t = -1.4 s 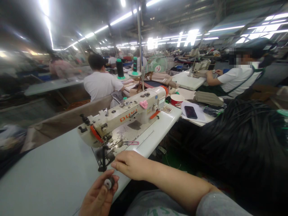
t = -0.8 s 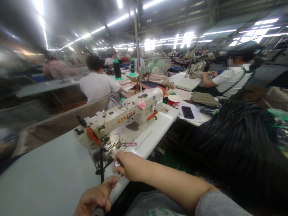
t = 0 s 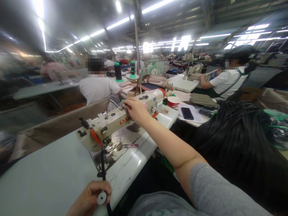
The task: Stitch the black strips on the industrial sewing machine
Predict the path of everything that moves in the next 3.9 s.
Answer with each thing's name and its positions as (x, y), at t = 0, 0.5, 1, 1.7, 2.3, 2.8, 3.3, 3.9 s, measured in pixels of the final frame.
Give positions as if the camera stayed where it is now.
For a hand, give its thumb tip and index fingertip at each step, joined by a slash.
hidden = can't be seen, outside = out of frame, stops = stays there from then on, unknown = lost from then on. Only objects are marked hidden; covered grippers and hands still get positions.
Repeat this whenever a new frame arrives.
metal bobbin wound with black thread: (102, 198) (104, 191) (108, 190) (102, 190) (102, 185) (97, 178) (94, 176) (95, 174)
left hand: (98, 196)/(109, 194) (101, 190)/(111, 188) (104, 188)/(114, 184) (97, 191)/(109, 182) (97, 187)/(108, 178) (92, 179)/(101, 169) (88, 179)/(97, 166) (88, 179)/(97, 166)
right hand: (126, 105)/(121, 104) (126, 106)/(121, 106) (138, 108)/(137, 108) (145, 103)/(146, 102) (128, 106)/(128, 107) (126, 103)/(125, 100) unknown

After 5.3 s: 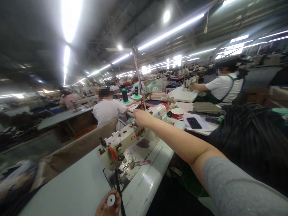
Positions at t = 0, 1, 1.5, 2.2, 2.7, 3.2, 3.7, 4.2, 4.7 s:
metal bobbin wound with black thread: hidden (124, 199) (118, 200) (123, 205) (123, 204) (124, 200) (122, 200) (121, 208) outside

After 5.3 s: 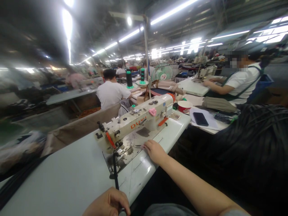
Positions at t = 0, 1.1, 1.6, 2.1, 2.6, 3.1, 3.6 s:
metal bobbin wound with black thread: (122, 213) (123, 214) (123, 215) (118, 180) (106, 169) (104, 170) (105, 176)
pink thread snips: (142, 147) (140, 115) (139, 113) (135, 145) (131, 179) (128, 181) hidden
left hand: outside/(129, 213) outside/(129, 210) outside/(130, 210) (115, 183)/(120, 174) (104, 171)/(108, 163) (102, 172)/(106, 163) (104, 179)/(107, 170)
right hand: (146, 145)/(144, 148) (143, 116)/(145, 116) (142, 114)/(144, 115) (134, 145)/(138, 148) (129, 181)/(135, 185) (128, 182)/(134, 185) (136, 202)/(130, 208)

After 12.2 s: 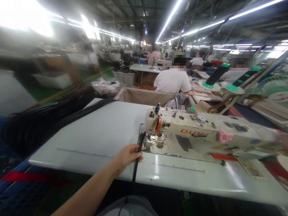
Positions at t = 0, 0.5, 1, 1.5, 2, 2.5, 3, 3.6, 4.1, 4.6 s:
pink thread snips: hidden hidden hidden hidden hidden outside (163, 161) (147, 149) (147, 143) (145, 143)
black strip: (138, 155) (138, 156) (137, 157) (137, 154) (138, 154) (131, 150) (123, 135) (121, 140) (119, 139) (119, 141)
left hand: (143, 154)/(143, 148) (146, 150)/(143, 149) (144, 152)/(140, 149) (142, 152)/(139, 149) (143, 154)/(139, 151) (134, 153)/(130, 150) (124, 144)/(121, 143) (123, 144)/(122, 146) (120, 141)/(120, 144) unknown

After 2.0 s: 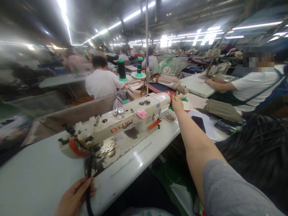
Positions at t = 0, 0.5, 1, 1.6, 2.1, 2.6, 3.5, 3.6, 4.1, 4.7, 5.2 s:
pink thread snips: hidden (167, 101) (117, 164) (97, 169) (96, 161) (93, 164) (67, 209) (65, 213) outside (63, 215) (61, 212)
black strip: (89, 183) (78, 188) (55, 184) (48, 195) (44, 197) (43, 201) (41, 211) (41, 212) outside outside outside
left hand: (93, 179)/(92, 178) (82, 188)/(79, 188) (61, 193)/(59, 194) (51, 198)/(58, 198) (45, 199)/(53, 199) unknown
right hand: (172, 95)/(170, 99) (164, 104)/(161, 99) (119, 169)/(118, 166) (96, 172)/(103, 168) (100, 166)/(102, 163) (94, 168)/(96, 165) (63, 215)/(72, 215) (63, 215)/outside outside outside outside

